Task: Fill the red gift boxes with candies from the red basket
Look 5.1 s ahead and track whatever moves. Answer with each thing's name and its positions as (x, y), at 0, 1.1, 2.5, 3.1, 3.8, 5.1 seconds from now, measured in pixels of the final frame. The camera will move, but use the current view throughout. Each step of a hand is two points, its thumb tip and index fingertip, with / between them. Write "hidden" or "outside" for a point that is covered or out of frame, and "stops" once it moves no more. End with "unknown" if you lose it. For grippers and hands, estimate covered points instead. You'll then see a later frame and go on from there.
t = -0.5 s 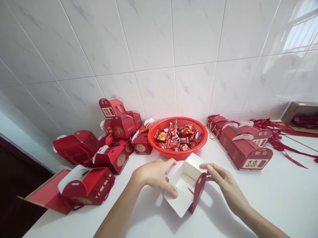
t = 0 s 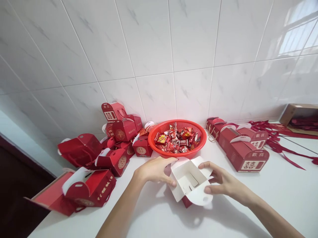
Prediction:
square red candy packet: hidden hidden hidden (183, 137) (188, 125) (194, 124)
left hand: (176, 186)/(178, 162) (170, 153)/(169, 147) (172, 156)/(170, 151) (182, 132)/(174, 135) (184, 123)/(183, 131) (173, 122)/(173, 126)
right hand: (204, 187)/(198, 170) (208, 167)/(205, 156) (179, 137)/(179, 138) (177, 144)/(180, 144) (188, 125)/(190, 126) (193, 122)/(195, 123)

